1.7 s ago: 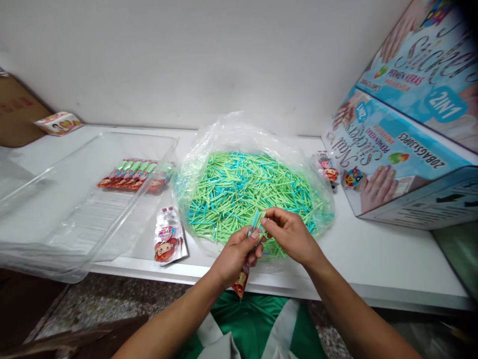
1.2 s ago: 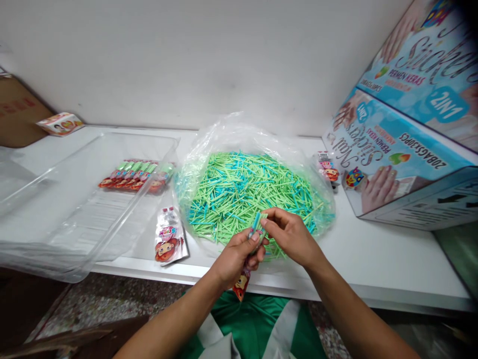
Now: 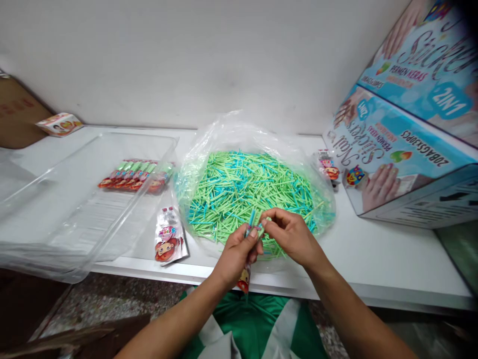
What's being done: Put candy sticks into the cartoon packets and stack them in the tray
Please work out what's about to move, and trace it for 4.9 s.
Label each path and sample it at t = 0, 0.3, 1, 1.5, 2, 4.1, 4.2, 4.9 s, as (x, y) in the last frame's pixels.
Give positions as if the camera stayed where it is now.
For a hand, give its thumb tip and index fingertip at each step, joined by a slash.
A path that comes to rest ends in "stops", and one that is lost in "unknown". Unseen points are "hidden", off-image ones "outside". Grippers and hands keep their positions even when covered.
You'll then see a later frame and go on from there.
cartoon girl candy packet: (245, 269) (245, 271) (245, 273) (244, 273) (240, 242) hidden hidden hidden
bunch of blue and green candy sticks: (255, 220) (256, 220) (256, 221) (258, 225) (239, 222) hidden hidden hidden
left hand: (258, 229)/(259, 240) (259, 231)/(261, 240) (258, 232)/(264, 242) (261, 237)/(264, 245) (250, 229)/(248, 223) (163, 224)/(163, 216) (169, 225)/(157, 219) (155, 222)/(154, 215)
right hand: (263, 222)/(260, 223) (260, 220)/(258, 221) (259, 221)/(256, 219) (262, 224)/(261, 220) (255, 223)/(254, 231) (259, 233)/(255, 235) (265, 237)/(261, 239) (267, 247)/(263, 246)

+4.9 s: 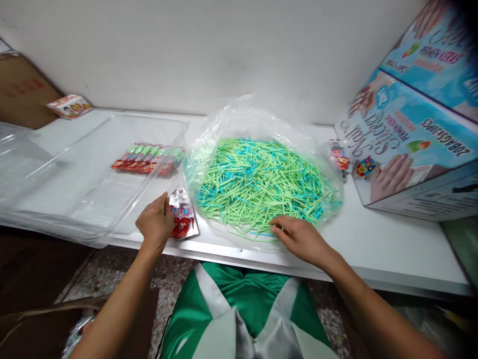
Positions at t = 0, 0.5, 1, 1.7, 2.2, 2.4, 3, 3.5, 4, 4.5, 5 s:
cartoon girl candy packet: (179, 213) (196, 216) (225, 219) (238, 162) (258, 148) (260, 150) (252, 184) (252, 196) (249, 209) (246, 216) (251, 202)
bunch of green candy sticks: hidden hidden hidden (282, 169) (289, 160) (271, 174) (269, 191) (275, 189) (278, 182) (271, 191) (270, 197)
left hand: (169, 201)/(167, 195) (189, 194)/(190, 195) (225, 197)/(224, 199) (235, 148)/(238, 153) (254, 142)/(258, 146) (256, 151)/(257, 154) (253, 169)/(244, 170) (258, 178)/(259, 180) (263, 194)/(264, 199) (262, 199)/(262, 205) (262, 203)/(261, 203)
right hand: (275, 227)/(270, 227) (279, 206)/(281, 204) (275, 189)/(277, 190) (285, 172)/(280, 171) (285, 160)/(277, 165) (275, 164)/(268, 167) (267, 197)/(272, 205) (274, 195)/(280, 203) (277, 189)/(276, 192) (273, 197)/(278, 204) (272, 203)/(279, 209)

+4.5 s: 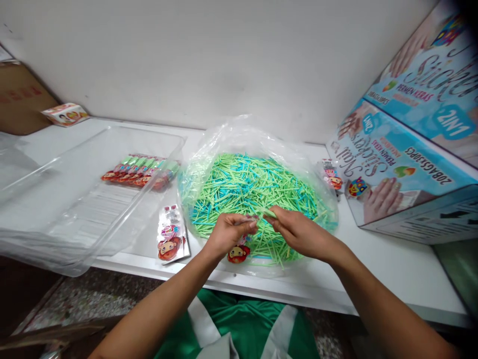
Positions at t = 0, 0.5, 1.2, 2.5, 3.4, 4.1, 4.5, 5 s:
cartoon girl candy packet: (241, 240) (247, 225) (246, 226) (242, 263) (244, 270) (245, 273) stops
bunch of green candy sticks: (267, 213) (267, 220) (265, 223) (256, 221) (258, 224) (260, 228) (259, 227) (261, 233)
left hand: (259, 223)/(258, 228) (258, 227)/(257, 225) (257, 228)/(256, 229) (257, 231)/(259, 238) (258, 230)/(262, 241) (261, 234)/(266, 247) (259, 233)/(265, 246) (260, 236)/(268, 250)
right hand: (269, 221)/(275, 228) (269, 228)/(276, 234) (269, 231)/(277, 237) (264, 224)/(265, 226) (264, 223)/(261, 219) (264, 223)/(265, 225) (263, 222)/(258, 215) (264, 222)/(264, 225)

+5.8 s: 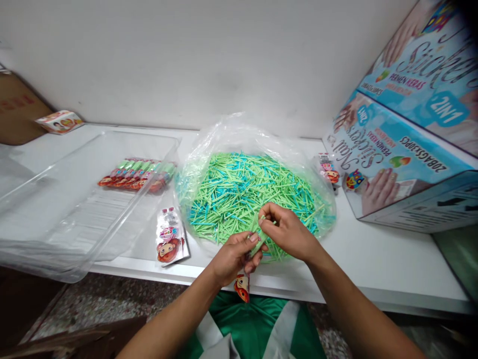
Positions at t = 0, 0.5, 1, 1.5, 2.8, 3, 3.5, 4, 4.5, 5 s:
cartoon girl candy packet: (243, 274) (242, 264) (240, 237) (234, 214) (141, 176) (142, 176) hidden hidden hidden hidden
cartoon girl candy packet: (170, 236) (170, 236) (170, 236) (170, 236) (170, 236) (170, 236) (170, 236) (168, 236) (225, 269) (211, 266)
bunch of green candy sticks: (258, 234) (258, 231) (244, 213) (234, 210) (151, 165) hidden hidden hidden hidden hidden
left hand: (259, 235)/(265, 249) (262, 238)/(262, 247) (247, 225)/(250, 225) (238, 229)/(234, 203) (148, 167)/(144, 162) (142, 156)/(133, 149) (167, 226)/(154, 224) (156, 225)/(150, 228) (233, 251)/(232, 248) (224, 245)/(224, 246)
right hand: (262, 222)/(262, 223) (257, 215)/(251, 218) (259, 216)/(259, 216) (253, 209)/(249, 209) (260, 192)/(264, 193) (258, 190)/(257, 188) (245, 216)/(242, 215) (268, 226)/(265, 227) (237, 260)/(242, 269) (262, 248)/(264, 256)

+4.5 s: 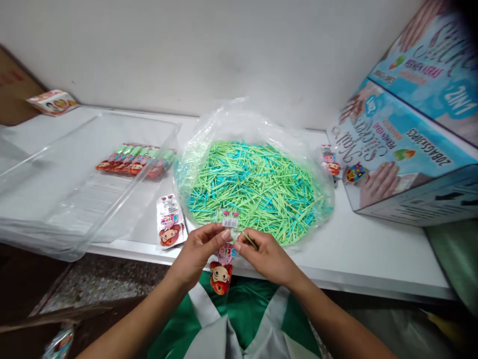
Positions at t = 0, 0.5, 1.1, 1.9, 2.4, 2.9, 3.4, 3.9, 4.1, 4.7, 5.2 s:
cartoon girl candy packet: (223, 252) (210, 249) (217, 250) (225, 184) (237, 163) (238, 165) (238, 175) (238, 196) (240, 201) (237, 218) (240, 210)
bunch of green candy sticks: hidden hidden hidden (269, 177) (266, 178) (263, 179) (256, 192) (255, 195) (256, 197) (260, 194) (257, 204)
left hand: (232, 235)/(231, 233) (223, 230)/(223, 232) (225, 227)/(228, 234) (233, 170)/(232, 174) (243, 154)/(243, 156) (240, 160)/(242, 164) (243, 171)/(243, 175) (244, 191)/(248, 193) (248, 195)/(250, 196) (252, 207)/(252, 209) (246, 209)/(248, 211)
right hand: (236, 244)/(240, 252) (260, 235)/(261, 242) (259, 213)/(260, 212) (270, 178)/(272, 181) unknown

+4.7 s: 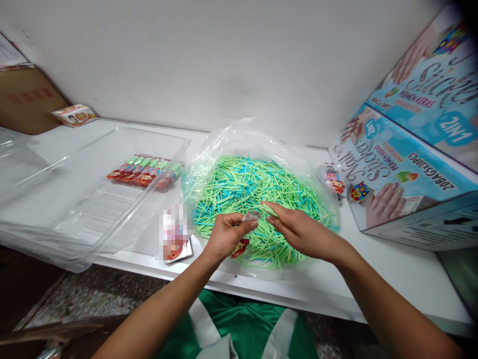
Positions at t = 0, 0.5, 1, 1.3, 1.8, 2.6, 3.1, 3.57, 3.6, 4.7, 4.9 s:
cartoon girl candy packet: (243, 234) (246, 226) (246, 229) (246, 229) (244, 243) (238, 268) (238, 271) (238, 272) (238, 272) (238, 276) (238, 276)
bunch of green candy sticks: (267, 211) (264, 222) (262, 225) (262, 228) (260, 234) (256, 218) (258, 220) (258, 222) (257, 222) (257, 228) (258, 230)
left hand: (259, 224)/(258, 226) (253, 226)/(255, 227) (251, 229)/(253, 228) (251, 230)/(254, 229) (259, 243)/(262, 238) (257, 230)/(259, 240) (258, 230)/(256, 241) (259, 231)/(258, 242) (259, 231)/(258, 242) (260, 234)/(261, 243) (261, 234)/(260, 246)
right hand: (269, 222)/(258, 207) (271, 233)/(255, 218) (270, 234)/(254, 225) (269, 237)/(256, 219) (269, 241)/(248, 213) (264, 223)/(261, 226) (266, 222)/(265, 217) (263, 221)/(261, 219) (263, 222)/(262, 220) (261, 221)/(258, 217) (262, 221)/(261, 224)

